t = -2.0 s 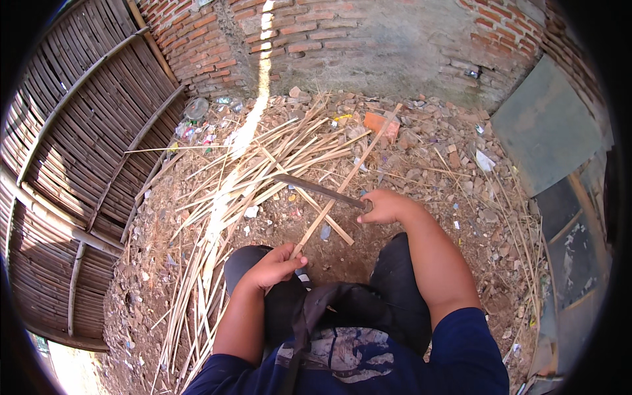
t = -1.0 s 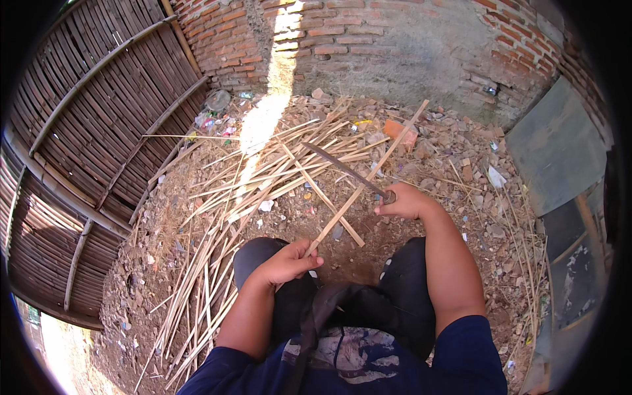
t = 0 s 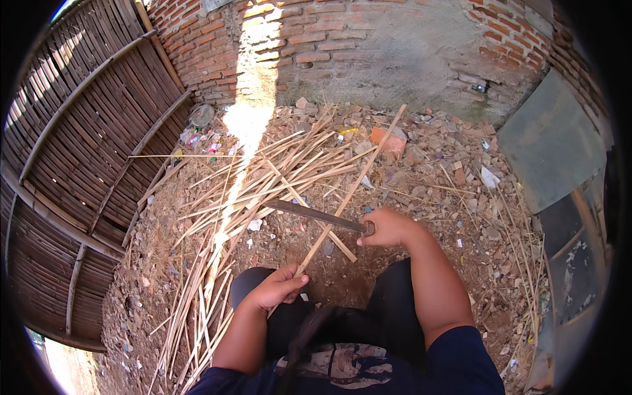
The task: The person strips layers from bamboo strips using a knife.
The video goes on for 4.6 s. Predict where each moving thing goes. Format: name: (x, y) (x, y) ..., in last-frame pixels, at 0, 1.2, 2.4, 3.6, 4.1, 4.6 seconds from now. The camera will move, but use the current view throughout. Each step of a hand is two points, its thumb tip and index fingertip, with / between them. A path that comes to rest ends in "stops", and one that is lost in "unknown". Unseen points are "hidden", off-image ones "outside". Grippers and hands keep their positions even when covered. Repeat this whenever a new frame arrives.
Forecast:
long machete knife: (321, 216) (289, 261) (309, 216) (331, 191) (328, 188) (304, 231)
flat bamboo strip: (354, 188) (330, 194) (330, 196) stops
right hand: (360, 245)/(364, 231) (334, 270)/(337, 255) (343, 249)/(350, 240) (351, 231)/(358, 223) (349, 231)/(354, 219) (343, 252)/(347, 240)

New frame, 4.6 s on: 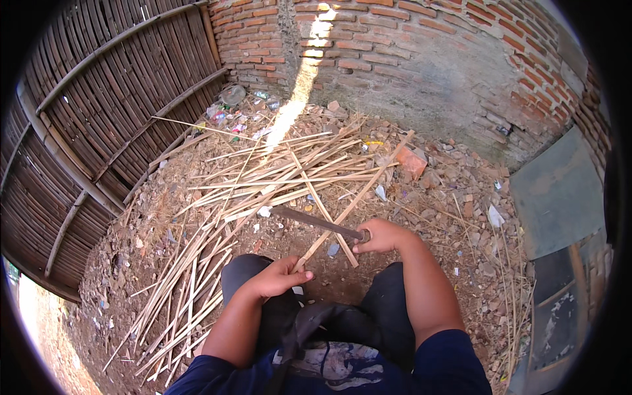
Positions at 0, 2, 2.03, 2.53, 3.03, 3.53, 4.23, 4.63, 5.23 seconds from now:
long machete knife: (321, 223) (315, 220) (310, 232) (312, 223) (326, 208) (365, 184) (354, 187) (359, 178) (333, 201)
right hand: (355, 251)/(360, 241) (351, 250)/(354, 238) (349, 255)/(351, 243) (351, 248)/(354, 238) (357, 241)/(361, 229) (373, 222)/(379, 217) (373, 227)/(380, 214) (373, 223)/(379, 216) (360, 238)/(365, 228)

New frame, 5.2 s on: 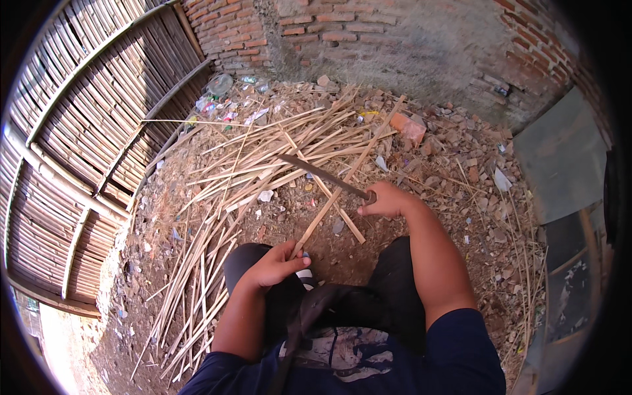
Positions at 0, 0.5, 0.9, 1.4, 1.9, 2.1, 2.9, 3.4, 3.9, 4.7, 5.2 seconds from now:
long machete knife: (330, 178) (308, 224) (331, 181) (349, 163) (368, 150) (324, 189) (324, 191) (312, 213) (331, 185) (311, 213) (326, 185)
right hand: (362, 214)/(367, 203) (353, 239)/(355, 225) (362, 218)/(367, 203) (367, 204)/(378, 197) (369, 195)/(378, 193) (357, 220)/(362, 211) (359, 221)/(364, 213) (353, 231)/(359, 220) (363, 219)/(367, 207) (354, 232)/(355, 218) (359, 220)/(364, 209)

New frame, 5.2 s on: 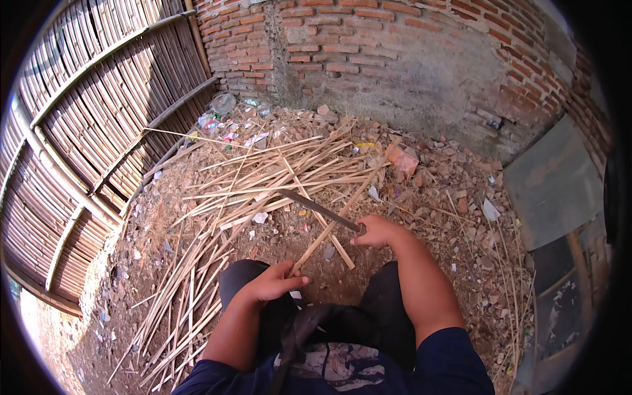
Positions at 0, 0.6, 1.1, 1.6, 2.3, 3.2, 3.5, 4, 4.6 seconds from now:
long machete knife: (323, 210) (336, 199) (353, 190) (308, 234) (414, 154) (421, 160) (426, 161) (426, 163) (398, 211)
flat bamboo strip: (348, 205) (349, 207) (349, 210) (349, 212) (225, 84) hidden (38, 280) (258, 105) (289, 151)
left hand: (308, 281)/(300, 280) (307, 282)/(300, 279) (309, 283)/(301, 280) (309, 284)/(301, 281) (216, 225)/(223, 228) unknown
right hand: (352, 245)/(357, 235) (356, 237)/(362, 228) (363, 228)/(372, 218) (346, 253)/(349, 243) (395, 186)/(398, 194) (399, 187)/(400, 192) (401, 186)/(403, 195) (402, 189)/(405, 195) (401, 195)/(403, 198)

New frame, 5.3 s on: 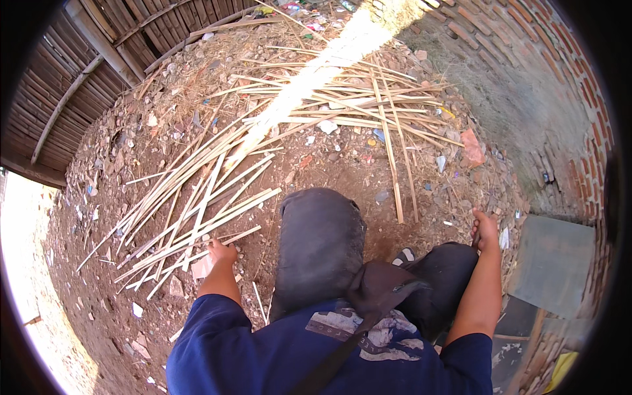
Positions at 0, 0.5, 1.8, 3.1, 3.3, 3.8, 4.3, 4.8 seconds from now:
long machete knife: (463, 194) (454, 188) (439, 177) (474, 172) (491, 174) (494, 168) (416, 175) (428, 162)
narrow bamboo strip: hidden hidden (211, 229) (391, 250) (398, 254) (387, 240) (406, 190) (404, 185)
left hand: (232, 245)/(213, 238) (231, 245)/(221, 235) (234, 206)/(231, 201) (407, 244)/(423, 218) (398, 252)/(418, 221) (273, 280)/(256, 277) (317, 262)/(297, 270) (310, 260)/(290, 268)
right hand: (475, 210)/(477, 216) (455, 213)/(463, 209) (445, 215)/(453, 206) (458, 229)/(455, 223) (466, 224)/(463, 221) (473, 208)/(471, 204) (438, 218)/(442, 205) (436, 208)/(439, 201)

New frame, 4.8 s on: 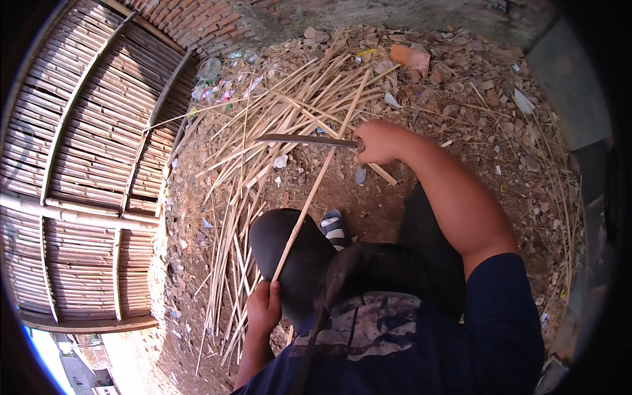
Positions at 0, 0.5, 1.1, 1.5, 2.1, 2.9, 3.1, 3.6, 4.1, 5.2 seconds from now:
long machete knife: (312, 140) (309, 157) (316, 135) (306, 144) (301, 152) (315, 156) (302, 201) (301, 204) (306, 171) (319, 146)
narrow bamboo strip: (324, 170) (314, 169) (320, 172) (314, 169) (313, 171) (318, 175) (320, 179) (316, 178) (306, 176) (308, 174)
right hand: (357, 165)/(363, 153) (356, 184)/(365, 173) (360, 168)/(369, 154) (355, 177)/(362, 162) (351, 184)/(361, 176) (358, 184)/(361, 162) (355, 205)/(355, 188) (353, 203)/(350, 181) (356, 187)/(355, 171) (363, 174)/(369, 158)

